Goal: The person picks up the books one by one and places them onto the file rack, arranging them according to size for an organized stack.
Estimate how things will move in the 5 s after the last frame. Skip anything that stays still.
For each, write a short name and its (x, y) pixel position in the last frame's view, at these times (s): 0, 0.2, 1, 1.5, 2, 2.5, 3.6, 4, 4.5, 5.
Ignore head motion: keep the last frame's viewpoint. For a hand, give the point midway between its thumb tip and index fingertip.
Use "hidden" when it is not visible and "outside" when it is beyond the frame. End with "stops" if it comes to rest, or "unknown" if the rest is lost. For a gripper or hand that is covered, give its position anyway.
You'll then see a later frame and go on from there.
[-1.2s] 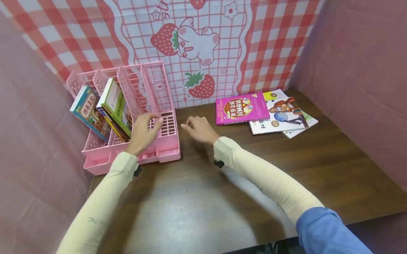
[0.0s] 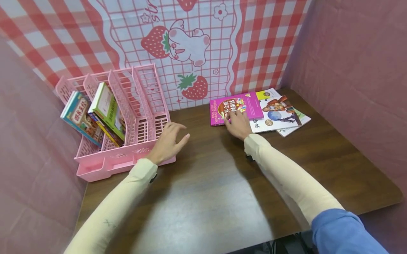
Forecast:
magenta fairy tale book: (236, 107) (234, 108) (228, 117) (227, 119) (232, 127) (231, 129) (211, 112) (200, 115) (196, 117) (187, 111)
left hand: (192, 131) (196, 132) (193, 131) (189, 132) (188, 133) (187, 134) (198, 138) (201, 144) (199, 142) (188, 141)
right hand: (230, 119) (245, 114) (253, 117) (250, 116) (254, 133) (252, 130) (234, 121) (222, 122) (218, 125) (211, 131)

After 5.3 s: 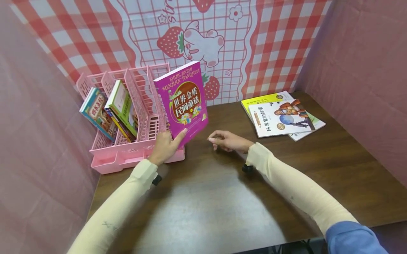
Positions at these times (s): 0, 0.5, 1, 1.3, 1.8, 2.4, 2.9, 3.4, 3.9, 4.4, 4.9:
magenta fairy tale book: (183, 103) (160, 96) (143, 95) (134, 94) (122, 94) (111, 97) (129, 96) (138, 104) (140, 105) (139, 107) (146, 108)
left hand: (189, 132) (172, 128) (159, 126) (153, 125) (142, 125) (135, 127) (143, 126) (143, 120) (146, 121) (146, 123) (163, 119)
right hand: (213, 139) (197, 142) (185, 135) (184, 135) (184, 135) (185, 135) (185, 135) (184, 136) (184, 136) (186, 135) (189, 129)

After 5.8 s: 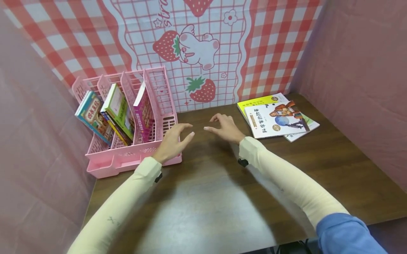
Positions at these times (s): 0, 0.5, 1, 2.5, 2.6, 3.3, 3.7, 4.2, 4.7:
white book with scientist cover: (277, 119) (277, 119) (277, 119) hidden (269, 137) (264, 132) (258, 127) (247, 120) (233, 117)
left hand: (197, 129) (203, 136) (210, 139) (211, 144) (210, 144) (208, 144) (208, 146) (210, 147) (214, 145)
right hand: (212, 125) (230, 119) (259, 114) unknown

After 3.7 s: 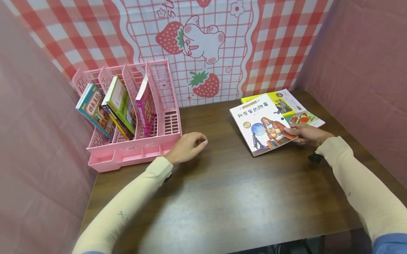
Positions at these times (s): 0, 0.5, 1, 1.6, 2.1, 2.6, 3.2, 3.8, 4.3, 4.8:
white book with scientist cover: (263, 124) (252, 117) (237, 114) (220, 121) (213, 115) (201, 107) (184, 100) (167, 95) (155, 93) (138, 96)
left hand: (211, 142) (212, 144) (217, 142) (221, 147) (210, 146) (198, 142) (188, 134) (176, 131) (167, 131) (155, 130)
right hand: (286, 131) (275, 126) (260, 125) (246, 131) (240, 136) (226, 146) (218, 148) (199, 149) (186, 136) (183, 134)

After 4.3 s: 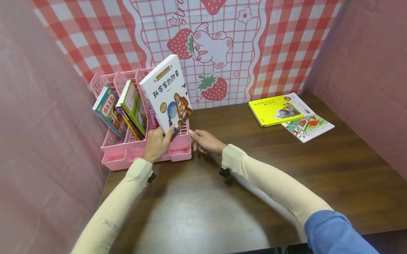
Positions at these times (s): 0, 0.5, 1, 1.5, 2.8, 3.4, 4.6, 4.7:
white book with scientist cover: (167, 95) (150, 98) (140, 96) (128, 100) (149, 103) (151, 105) stops
left hand: (176, 132) (165, 131) (156, 130) (145, 133) (158, 121) (158, 123) (208, 130) (210, 131)
right hand: (195, 137) (191, 136) (191, 136) (191, 137) (192, 137) (192, 137) (222, 123) (227, 123)

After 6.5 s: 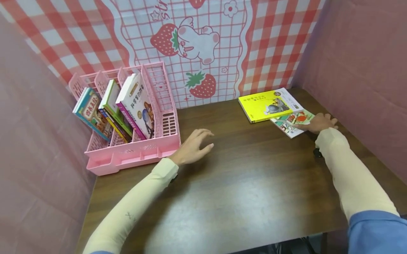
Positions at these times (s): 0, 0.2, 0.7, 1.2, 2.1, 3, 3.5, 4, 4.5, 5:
pink picture book with crab cover: (294, 122) (287, 125) (293, 122) (316, 119) (339, 107) (270, 96) (254, 101) (234, 112) (220, 113) (214, 114)
left hand: (217, 140) (216, 142) (215, 143) (215, 142) (211, 143) (212, 145) (218, 145) (228, 146) (228, 139) (223, 135)
right hand: (310, 123) (308, 127) (319, 121) (344, 118) (380, 104) (312, 102) (294, 107) (274, 113) (259, 121) (248, 129)

